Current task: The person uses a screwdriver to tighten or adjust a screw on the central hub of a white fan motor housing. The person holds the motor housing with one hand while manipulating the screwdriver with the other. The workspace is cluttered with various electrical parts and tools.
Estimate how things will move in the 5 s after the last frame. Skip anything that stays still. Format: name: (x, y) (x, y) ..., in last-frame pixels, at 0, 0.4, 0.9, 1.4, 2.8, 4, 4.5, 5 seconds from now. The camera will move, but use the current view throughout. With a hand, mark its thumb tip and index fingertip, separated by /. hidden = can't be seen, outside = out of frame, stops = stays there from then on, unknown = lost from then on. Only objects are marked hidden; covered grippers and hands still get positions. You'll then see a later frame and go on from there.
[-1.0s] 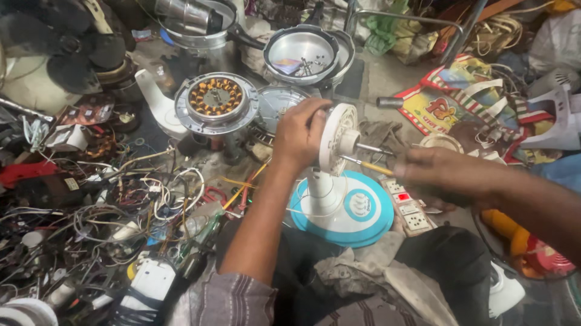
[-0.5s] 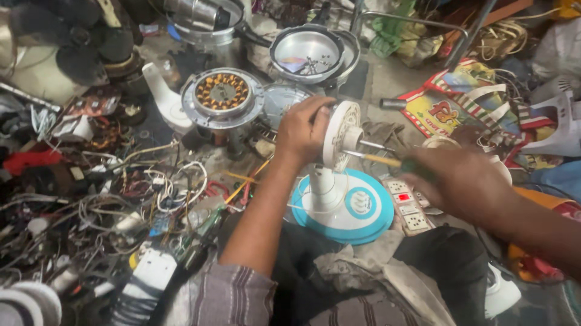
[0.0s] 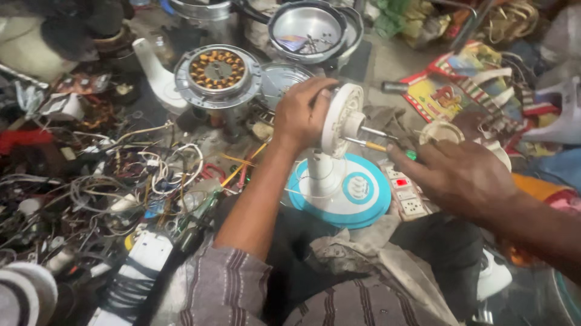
yellow and green screwdriver: (402, 153) (390, 151) (386, 148) (394, 153) (400, 142) (405, 129) (413, 136) (386, 130)
left hand: (325, 91)/(333, 82) (321, 91)/(330, 80) (312, 88)/(321, 77) (314, 88)/(323, 76) (299, 104)/(306, 93) (315, 95)/(323, 83) (314, 99)/(324, 85) (310, 97)/(317, 87)
right hand: (421, 176)/(399, 152) (410, 178)/(403, 156) (400, 176)/(394, 155) (400, 181)/(383, 144) (406, 159)/(397, 134) (402, 128)/(396, 130) (416, 128)/(401, 121) (398, 154)/(384, 126)

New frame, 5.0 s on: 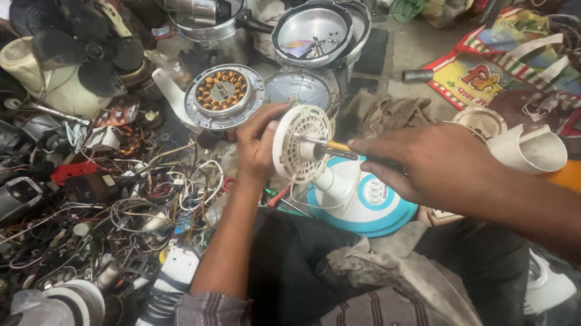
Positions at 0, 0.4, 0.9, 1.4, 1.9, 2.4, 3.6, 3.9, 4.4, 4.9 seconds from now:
white table fan with blue base: (310, 168) (310, 168) (311, 167) (307, 167) (307, 168) (306, 168) (313, 165) (315, 172) (317, 161) (328, 165)
yellow and green screwdriver: (352, 149) (351, 151) (350, 152) (345, 153) (345, 155) (345, 154) (368, 134) (386, 144) (372, 135) (392, 142)
left hand: (277, 122)/(286, 109) (275, 123)/(285, 107) (276, 121)/(286, 106) (273, 121)/(283, 106) (273, 122)/(283, 107) (273, 122)/(283, 107) (284, 121)/(292, 105) (290, 121)/(297, 105) (293, 116)/(300, 100) (301, 117)/(308, 102)
right hand: (367, 175)/(351, 145) (375, 175)/(354, 146) (374, 175)/(349, 146) (361, 179)/(340, 144) (373, 180)/(345, 147) (363, 178)/(347, 145) (411, 159)/(368, 133) (380, 142)/(369, 141) (367, 141)/(347, 129) (375, 149)/(375, 149)

